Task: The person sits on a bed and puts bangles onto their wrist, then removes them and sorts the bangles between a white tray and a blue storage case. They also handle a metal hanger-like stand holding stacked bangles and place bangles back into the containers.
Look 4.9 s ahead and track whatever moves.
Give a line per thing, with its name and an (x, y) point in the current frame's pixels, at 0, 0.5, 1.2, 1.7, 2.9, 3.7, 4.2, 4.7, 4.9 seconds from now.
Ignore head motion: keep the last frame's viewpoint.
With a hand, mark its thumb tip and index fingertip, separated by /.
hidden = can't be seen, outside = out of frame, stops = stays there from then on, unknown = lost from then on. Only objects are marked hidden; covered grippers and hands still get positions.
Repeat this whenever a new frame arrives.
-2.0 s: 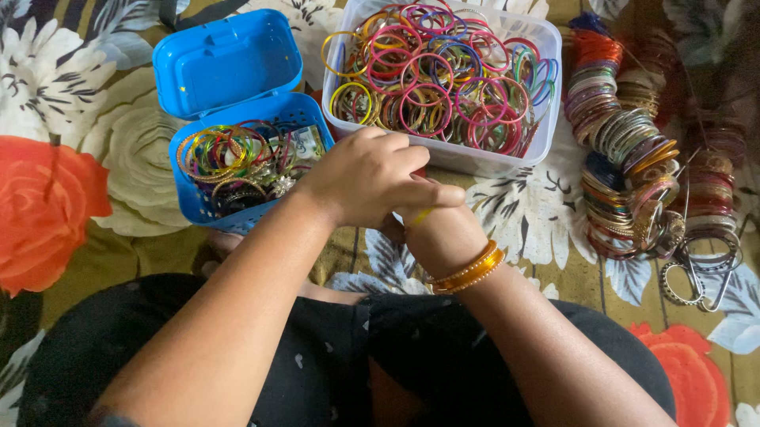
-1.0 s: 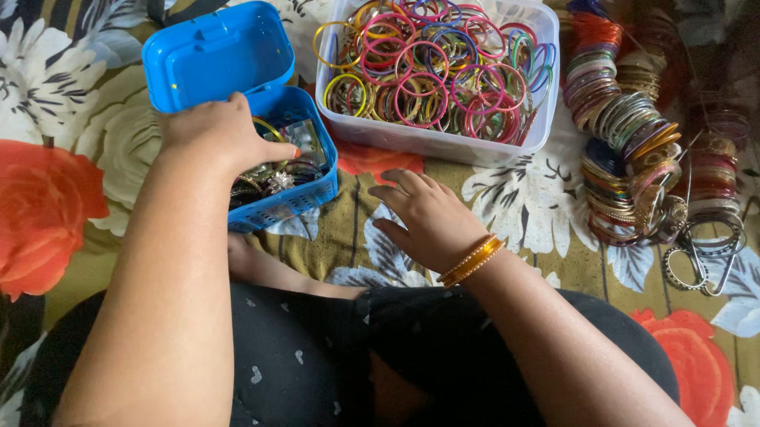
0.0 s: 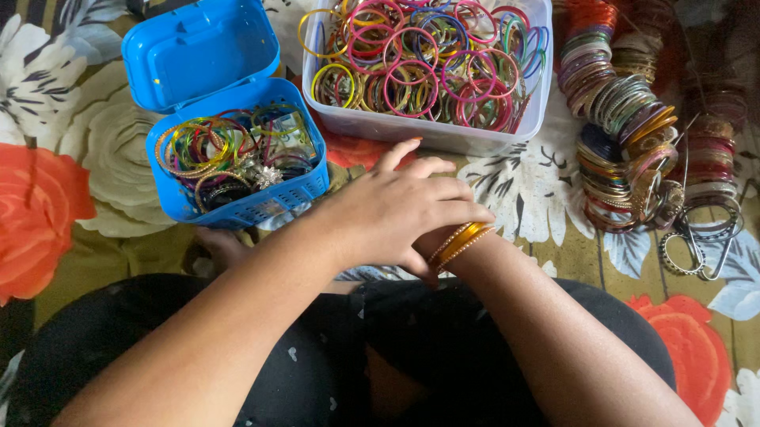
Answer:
gold beaded bangle: hidden hidden (453, 254) (426, 222) (247, 106) (254, 147) stops
orange bangle: hidden hidden hidden hidden hidden hidden (452, 235) (477, 255) (477, 262)
left hand: (420, 281)/(493, 213) (439, 280)/(495, 216) (438, 287)/(495, 211) (407, 252)/(455, 197) (266, 121)/(217, 116) (438, 285)/(485, 206) (426, 279)/(478, 206) (442, 288)/(491, 217) (447, 293)/(501, 226)
right hand: (374, 236)/(371, 213) (387, 241)/(379, 214) (391, 238)/(375, 205) (404, 222)/(382, 194) (377, 204)/(376, 173) (388, 236)/(382, 202) (392, 234)/(385, 203) (405, 206)/(399, 177) (416, 207)/(410, 176)

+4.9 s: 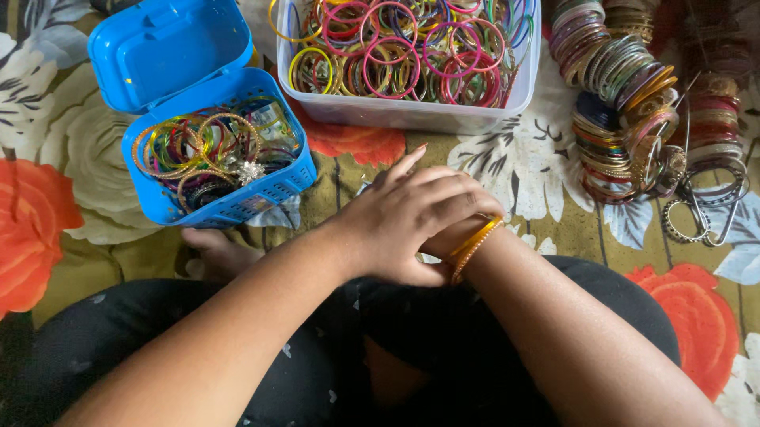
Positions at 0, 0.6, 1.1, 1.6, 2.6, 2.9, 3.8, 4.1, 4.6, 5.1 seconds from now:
orange bangle: (470, 243) (460, 230) (430, 206) (432, 193) (423, 193) (412, 197) (273, 73) hidden hidden hidden
gold beaded and orange bangle pair: hidden hidden hidden hidden hidden hidden hidden hidden (442, 225) (424, 213)
left hand: (442, 277)/(492, 204) (439, 254)/(492, 205) (415, 232)/(446, 177) (412, 213)/(444, 173) (412, 233)/(440, 178) (407, 235)/(442, 184) (313, 105)/(262, 97) (278, 157)/(218, 121) (440, 260)/(498, 196) (425, 248)/(457, 192)
right hand: (409, 192)/(402, 161) (474, 221)/(501, 175) (389, 215)/(357, 174) (410, 216)/(387, 193) (413, 223)/(398, 206) (406, 223)/(401, 211) (373, 185)/(372, 136) (380, 191)/(384, 159) (431, 231)/(420, 184) (421, 238)/(409, 219)

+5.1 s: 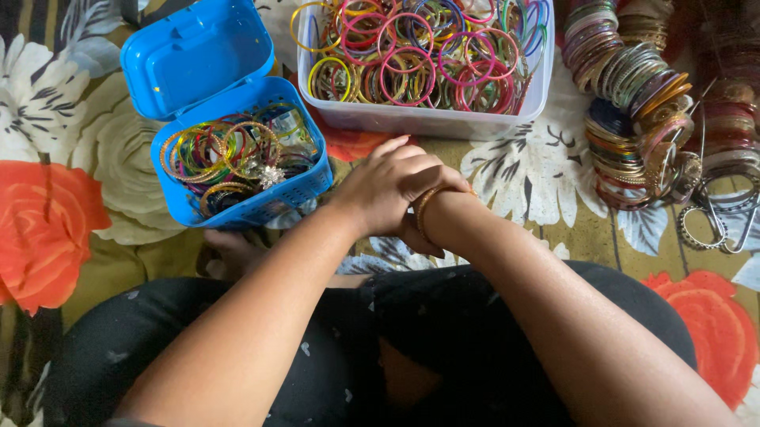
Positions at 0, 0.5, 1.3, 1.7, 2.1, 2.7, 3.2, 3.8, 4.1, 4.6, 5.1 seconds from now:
gold beaded and orange bangle pair: (432, 213) (422, 176) hidden hidden hidden hidden hidden hidden hidden hidden hidden
left hand: (433, 248)/(465, 192) (413, 216)/(422, 172) unknown
right hand: (430, 237)/(418, 218) (415, 223)/(403, 210) (570, 233)/(601, 206) outside (672, 398)/(731, 420) (660, 353)/(684, 340) outside (510, 111)/(521, 81) (443, 161)/(446, 112) (461, 128)/(460, 103) (465, 127)/(457, 121)

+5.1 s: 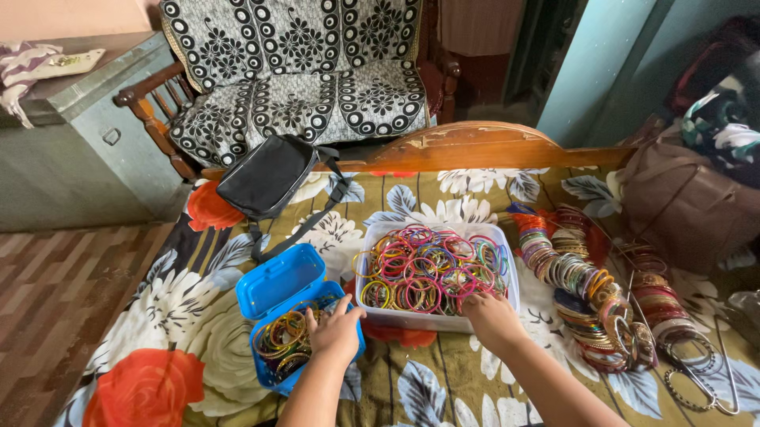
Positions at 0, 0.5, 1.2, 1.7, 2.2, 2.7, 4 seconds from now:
blue plastic storage case: (297, 323) (297, 323) (302, 324) (304, 321) (244, 305) (244, 305) (254, 307)
left hand: (350, 324)/(363, 318) (349, 328)/(362, 315) (254, 325)/(237, 323) (252, 335)/(257, 345) (211, 338)/(212, 348) (217, 324)/(213, 344) (231, 298)/(182, 287)
right hand: (473, 317)/(466, 313) (476, 318)/(470, 312) (464, 334)/(460, 296) (465, 338)/(464, 300) (464, 339)/(464, 305) (463, 337)/(465, 305) (462, 334)/(461, 299)

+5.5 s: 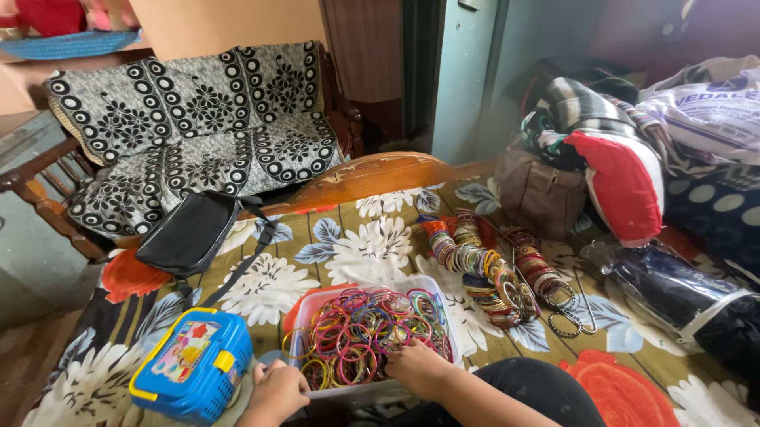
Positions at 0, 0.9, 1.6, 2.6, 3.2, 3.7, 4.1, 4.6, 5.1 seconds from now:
white tray of bangles: (372, 338) (383, 364) stops
left hand: (306, 405)/(305, 398) (319, 311)/(318, 312) (340, 300)/(343, 301) (347, 309)/(349, 308) (331, 299)/(334, 304) (318, 294)/(327, 299) (314, 296)/(324, 294) (325, 331)/(325, 328) (335, 358)/(335, 337)
right hand: (401, 379)/(398, 377) (386, 313)/(384, 307) (387, 353)/(378, 334) (382, 318)/(381, 308) (383, 358)/(375, 348) (407, 352)/(408, 344) (418, 334)/(420, 327) (426, 319)/(428, 314) (426, 319)/(427, 314)

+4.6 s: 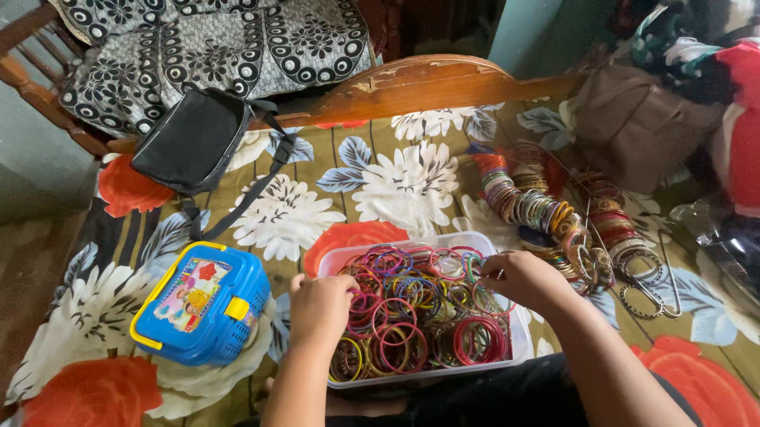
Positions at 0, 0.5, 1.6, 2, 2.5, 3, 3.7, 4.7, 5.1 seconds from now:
patterned gold bangle: hidden hidden hidden hidden (439, 290) (433, 270) (488, 318) (548, 408) outside
left hand: (354, 291)/(355, 287) (365, 321)/(365, 294) (381, 313)/(382, 288) (385, 307)/(381, 288) (423, 290)/(421, 283) (419, 278)/(420, 270) (478, 347)/(470, 283) outside/(575, 412) outside/(567, 415)
right hand: (484, 284)/(484, 276) (484, 285)/(484, 277) (490, 293)/(493, 285) (486, 301)/(487, 293) (461, 294)/(446, 290) (440, 290)/(438, 280) (451, 303)/(427, 281) outside (416, 423)/(413, 413)

